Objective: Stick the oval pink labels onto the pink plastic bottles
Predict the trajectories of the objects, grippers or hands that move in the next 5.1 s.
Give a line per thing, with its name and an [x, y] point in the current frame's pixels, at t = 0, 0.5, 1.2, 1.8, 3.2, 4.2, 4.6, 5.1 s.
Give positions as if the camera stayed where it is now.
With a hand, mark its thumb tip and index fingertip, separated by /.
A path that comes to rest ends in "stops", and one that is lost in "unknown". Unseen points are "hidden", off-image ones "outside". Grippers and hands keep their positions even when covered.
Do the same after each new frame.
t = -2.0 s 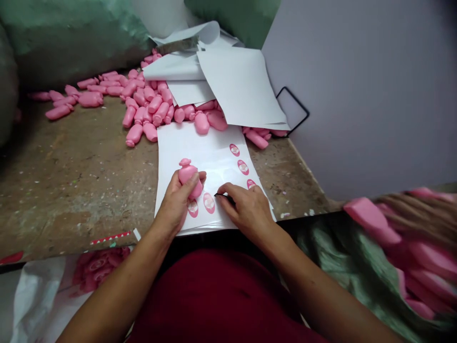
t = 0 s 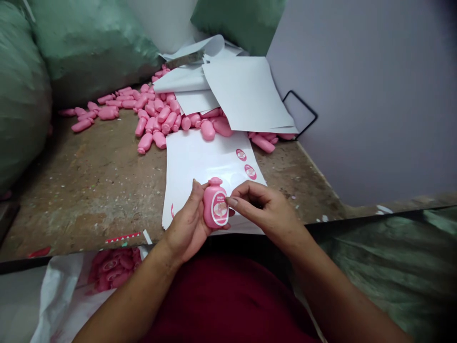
pink plastic bottle: [145, 143] [145, 143] [145, 143] [145, 143] [189, 183] [196, 183] stops
small black blade tool: [244, 199] [245, 201] [250, 190] [232, 197] [227, 203] [225, 203] [224, 203] [228, 203]
left hand: [199, 176]/[222, 183] [200, 177]/[223, 185] [238, 235]/[223, 186] [117, 211]/[123, 199] [196, 191]/[195, 181] [206, 181]/[199, 176] [203, 179]/[196, 176] [202, 179]/[196, 176]
right hand: [227, 199]/[232, 206] [226, 199]/[232, 207] [242, 190]/[243, 194] [221, 197]/[222, 200] [223, 203]/[221, 202] stops

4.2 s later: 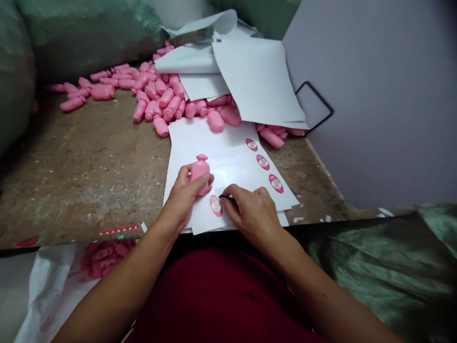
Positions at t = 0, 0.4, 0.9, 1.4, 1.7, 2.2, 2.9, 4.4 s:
pink plastic bottle: [201, 175] [198, 174] [199, 175] [199, 175] [199, 176] [211, 187] [226, 201] [221, 209]
oval pink label: [216, 206] [216, 206] [216, 206] [216, 206] [216, 205] [230, 205] [227, 202] [218, 210]
small black blade tool: [228, 198] [228, 198] [232, 198] [229, 199] [229, 198] [256, 196] [253, 196] [250, 194]
left hand: [212, 174]/[203, 168] [208, 172]/[200, 168] [208, 172]/[200, 168] [209, 174]/[201, 169] [209, 172]/[201, 168] [221, 179]/[212, 169] [206, 168]/[230, 177] [228, 187]/[227, 186]
right hand: [224, 196]/[224, 198] [223, 196]/[224, 196] [226, 196]/[225, 196] [223, 197]/[224, 198] [219, 197]/[225, 198] [240, 194]/[245, 201] [235, 194]/[240, 202] [244, 196]/[243, 196]

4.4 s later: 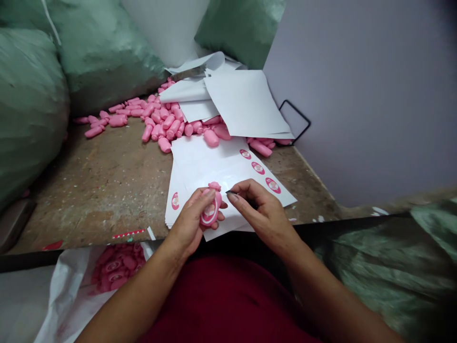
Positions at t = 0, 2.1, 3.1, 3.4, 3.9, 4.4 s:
pink plastic bottle: [164, 144] [164, 144] [168, 139] [227, 199] [243, 207] [244, 207]
small black blade tool: [236, 194] [284, 197] [271, 184] [265, 187] [260, 193] [257, 192]
glossy white label sheet: [228, 178] [218, 183] [211, 184] [210, 177] stops
left hand: [217, 189]/[219, 190] [115, 241]/[113, 226] [185, 153]/[181, 146] [222, 204]/[231, 196] [235, 212]/[249, 204] [235, 212]/[248, 202]
right hand: [230, 195]/[231, 197] [278, 199]/[271, 196] [269, 183]/[262, 184] [259, 187]/[253, 187] [256, 191]/[250, 191] [253, 190]/[249, 193]

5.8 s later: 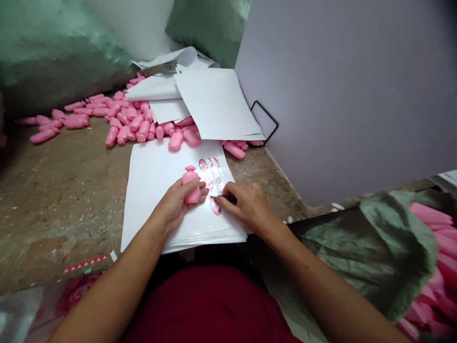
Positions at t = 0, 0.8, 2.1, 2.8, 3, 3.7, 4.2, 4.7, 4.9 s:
pink plastic bottle: [191, 186] [183, 209] [192, 220] [192, 220] [192, 221] [188, 216] [193, 234] [182, 267] [182, 275]
oval pink label: [215, 205] [199, 223] [189, 236] [187, 233] [187, 232] [184, 228] [188, 259] [174, 323] [172, 334]
small black blade tool: [226, 198] [224, 207] [224, 225] [221, 223] [223, 222] [233, 211] [223, 216] [204, 262] [203, 247]
left hand: [199, 180]/[201, 181] [201, 209]/[194, 192] [176, 195]/[201, 197] [170, 198]/[198, 199] [172, 196]/[200, 199] [197, 210]/[198, 199] [188, 214]/[204, 212] [173, 246]/[188, 245] [176, 252]/[197, 250]
right hand: [219, 197]/[227, 201] [209, 208]/[215, 217] [204, 223]/[208, 227] [201, 221]/[209, 226] [202, 221]/[209, 226] [219, 209]/[218, 213] [220, 218]/[219, 220] [182, 274]/[186, 239] [182, 259]/[192, 249]

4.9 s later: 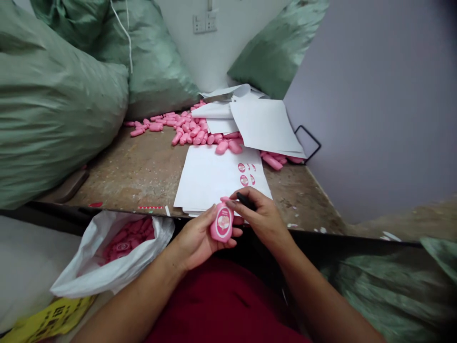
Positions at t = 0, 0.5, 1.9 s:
pink plastic bottle: [222, 221] [127, 234] hidden
small black blade tool: [243, 200] [272, 181] [256, 189]
left hand: [221, 204]/[236, 207] [124, 214]/[126, 210] [167, 192]/[167, 186]
right hand: [228, 201]/[234, 203] [261, 177]/[260, 181] [250, 189]/[249, 187]

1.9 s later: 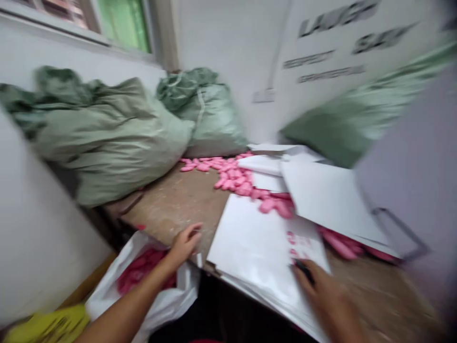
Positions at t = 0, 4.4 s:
left hand: [202, 235]/[202, 228] [257, 234]/[266, 227]

